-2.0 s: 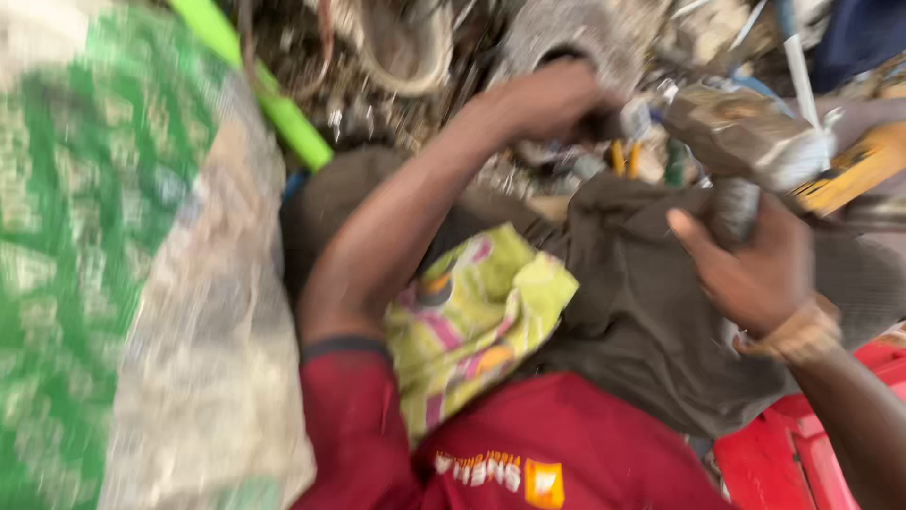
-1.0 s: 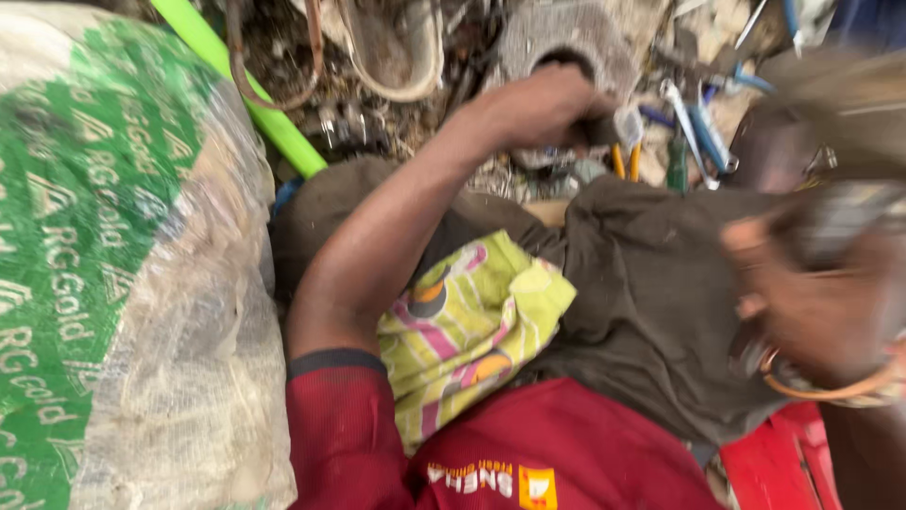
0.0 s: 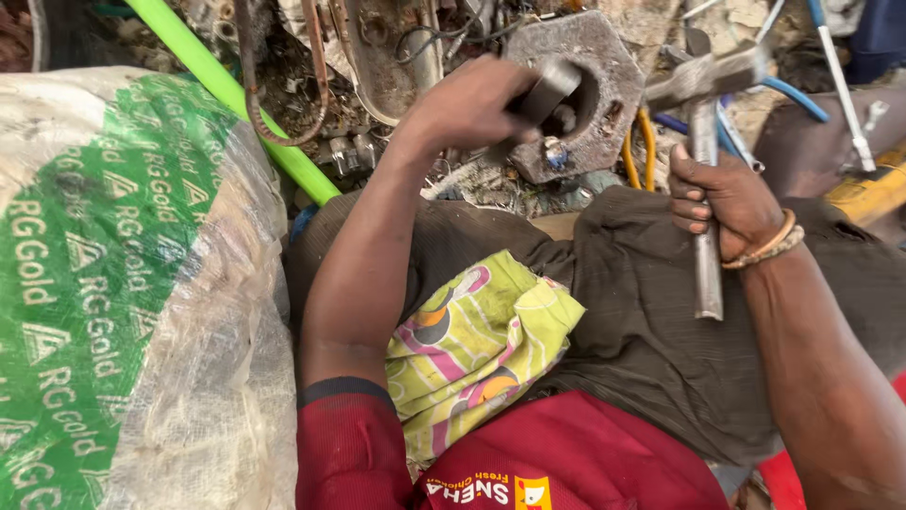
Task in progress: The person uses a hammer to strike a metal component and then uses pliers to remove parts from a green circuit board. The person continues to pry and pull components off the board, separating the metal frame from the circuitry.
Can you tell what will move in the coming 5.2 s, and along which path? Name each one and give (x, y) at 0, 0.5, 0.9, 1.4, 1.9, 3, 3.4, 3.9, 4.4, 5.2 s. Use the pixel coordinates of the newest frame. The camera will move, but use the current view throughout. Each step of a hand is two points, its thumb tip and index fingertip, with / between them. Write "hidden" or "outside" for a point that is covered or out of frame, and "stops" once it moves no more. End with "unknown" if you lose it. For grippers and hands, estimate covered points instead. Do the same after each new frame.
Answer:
steel hammer: (704, 149) (668, 150) (688, 154) (703, 176) (686, 172) (672, 115) (641, 102) stops
steel chisel: (541, 96) (571, 94) (579, 90) (587, 114) (578, 123) (414, 150) stops
small blue and brass component: (555, 153) (555, 153) (555, 153) (555, 153) hidden hidden (552, 50) (416, 28) (440, 36) (445, 17)
left hand: (523, 139)/(531, 110) (557, 145)/(560, 123) (572, 137)/(583, 107) (570, 154)/(578, 122) (566, 155)/(582, 125) (537, 103)/(534, 110) (544, 65)/(536, 38) (432, 60)/(405, 36) (449, 54)/(418, 24) (447, 36)/(423, 10)
right hand: (676, 154)/(683, 165) (642, 158)/(648, 164) (661, 169)/(669, 176) (694, 222)/(713, 221) (654, 217)/(678, 218) (644, 134)/(651, 121) (603, 203)/(603, 191) (574, 239)/(570, 217) (594, 225)/(599, 204) (585, 220)/(569, 199)

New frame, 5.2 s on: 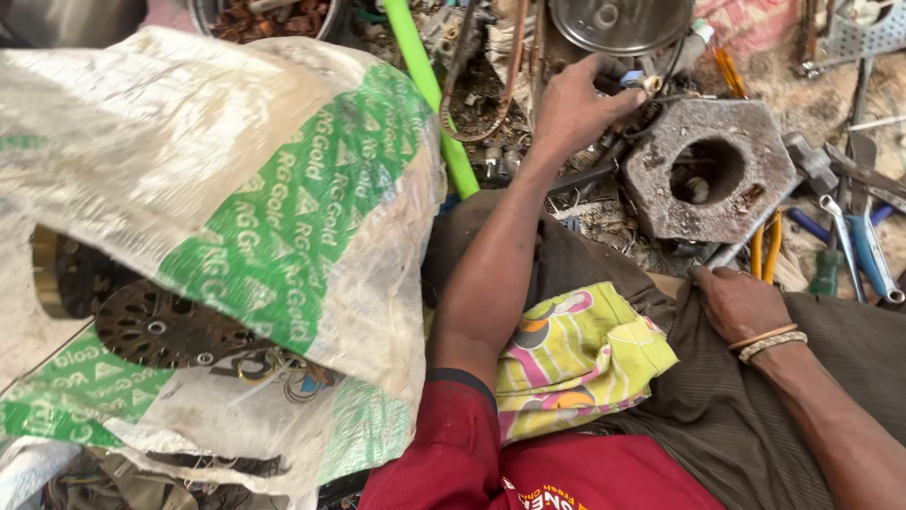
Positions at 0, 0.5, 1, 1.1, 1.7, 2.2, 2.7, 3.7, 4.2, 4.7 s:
steel chisel: (580, 176) (580, 176) (580, 176) (580, 176) (580, 176) hidden hidden hidden (640, 94) (679, 96)
small blue and brass component: (640, 81) (708, 157) outside outside outside outside (855, 205) (681, 192) (672, 165) (654, 149)
tiny dark metal piece: hidden hidden hidden hidden (830, 254) (758, 182) hidden hidden hidden hidden
left hand: (638, 96)/(620, 72) (694, 181)/(703, 134) (860, 293)/(882, 255) (901, 329)/outside (829, 262)/(816, 246) (752, 183)/(757, 158) outside (569, 161)/(570, 163) (657, 114)/(647, 89) (689, 124)/(698, 85)
right hand: (704, 290)/(691, 267) (728, 260)/(737, 233) outside/(855, 273) outside/(877, 292) outside/(899, 299) (894, 248)/(857, 232) (845, 218)/(819, 208) (674, 194)/(691, 202) (652, 186)/(677, 166) (759, 192)/(793, 192)

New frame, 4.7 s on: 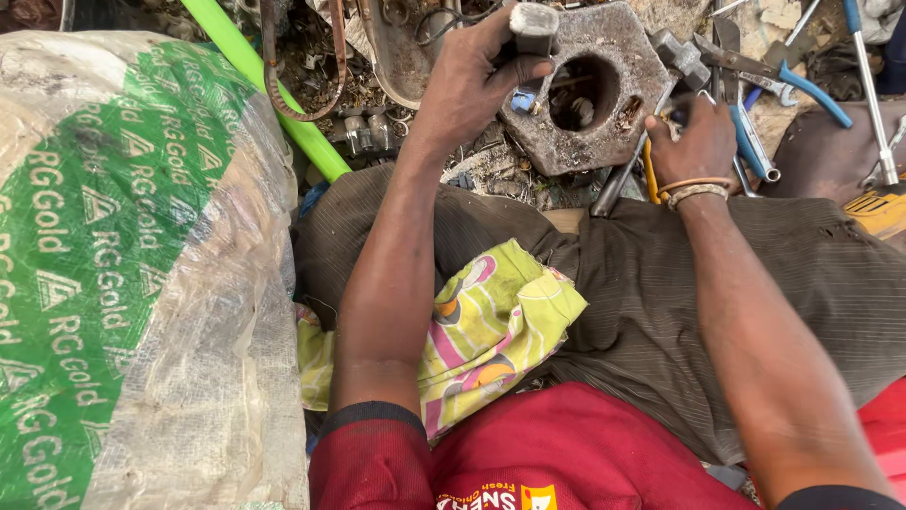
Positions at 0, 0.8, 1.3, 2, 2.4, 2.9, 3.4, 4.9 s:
steel hammer: (654, 111) (661, 115) (809, 102) (717, 131) (637, 204) (625, 192) (624, 194) (621, 185)
steel chisel: (532, 40) (552, 49) (563, 64) (539, 50) (486, 105) hidden hidden (552, 41)
left hand: (549, 71)/(550, 23) (560, 85)/(555, 51) (555, 95)/(553, 68) (531, 101)/(531, 70) (482, 165)/(459, 145) (491, 134)/(479, 113) (526, 103)/(528, 77) (553, 67)/(556, 26)
right hand: (642, 120)/(673, 113) (659, 123)/(653, 120) (764, 119)/(798, 61) (681, 168)/(690, 138) (632, 208)/(613, 199) (617, 207)/(604, 197) (615, 208)/(601, 198) (611, 201)/(604, 195)

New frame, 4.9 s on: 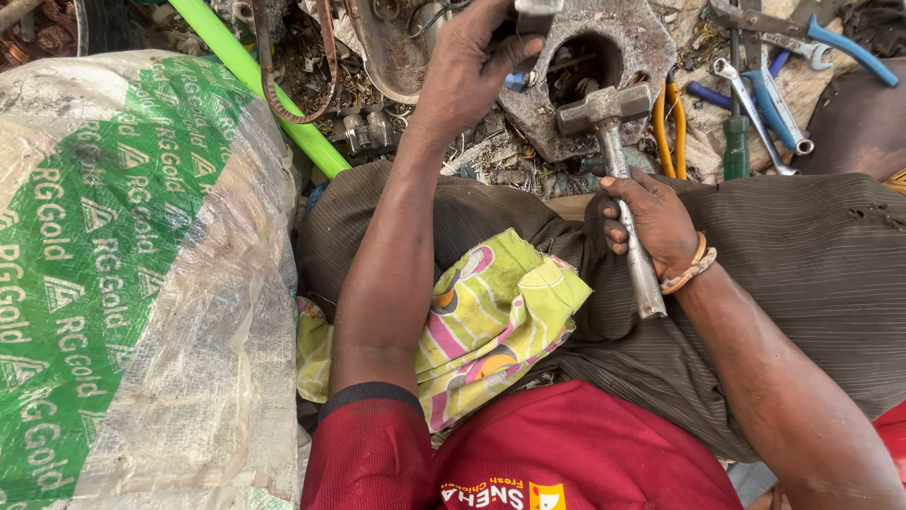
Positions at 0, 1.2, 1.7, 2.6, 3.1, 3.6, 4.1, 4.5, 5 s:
steel hammer: (617, 167) (685, 103) (651, 167) (631, 196) stops
steel chisel: (532, 23) (538, 66) (497, 67) hidden hidden hidden hidden (447, 117) (447, 117)
small blue and brass component: (517, 79) (517, 79) (517, 79) (511, 60) (463, 38) outside (513, 51) hidden hidden
left hand: (536, 49)/(535, 7) (535, 78)/(543, 44) (488, 116)/(482, 98) (517, 81)/(508, 46) (506, 34)/(487, 27) outside outside outside outside
right hand: (607, 183)/(601, 178) (653, 142)/(683, 88) (644, 180)/(637, 179) (537, 109)/(541, 81) (528, 58)/(516, 54) outside (568, 11)/(558, 19) outside (407, 269)/(408, 320)

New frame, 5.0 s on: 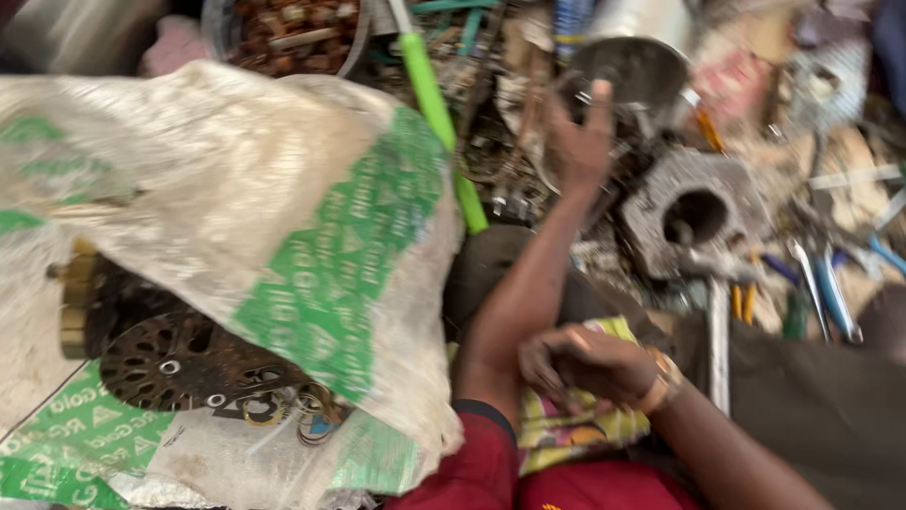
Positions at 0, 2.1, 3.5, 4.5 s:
perforated metal box with circuit board: (821, 88) hidden outside (723, 195)
right hand: (585, 319)/(555, 361) (745, 316)/(747, 297) (838, 281)/outside (697, 308)/(708, 294)

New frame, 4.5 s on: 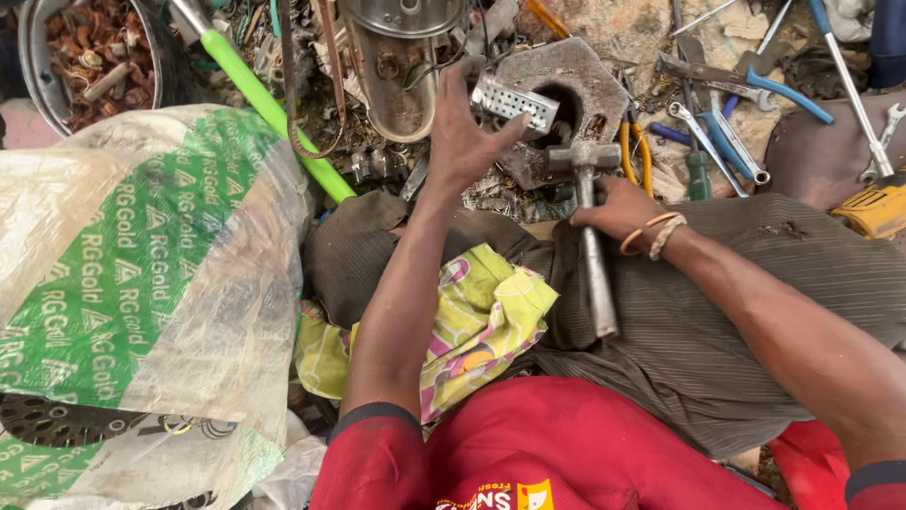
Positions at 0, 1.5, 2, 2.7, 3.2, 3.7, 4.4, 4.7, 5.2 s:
steel hammer: (589, 220) (591, 178) (602, 185) (632, 126) (576, 146) (604, 112) (564, 144) (570, 143) (567, 151)
perforated metal box with circuit board: (514, 106) (550, 71) (554, 53) (518, 127) (511, 130) (522, 126) (505, 129) (511, 124) (506, 116)
left hand: (529, 121)/(486, 67) (523, 71)/(471, 50) (547, 95)/(509, 43) (478, 159)/(472, 115) (487, 160)/(471, 117) (478, 158)/(473, 111) (518, 172)/(473, 100) (502, 141)/(477, 83) (552, 163)/(469, 86)
right hand: (574, 215)/(591, 195) (573, 191)/(588, 157) (587, 181)/(588, 176) (592, 164)/(623, 103) (581, 170)/(605, 145) (587, 154)/(611, 130) (552, 172)/(578, 156) (560, 173)/(580, 174) (550, 182)/(571, 171)

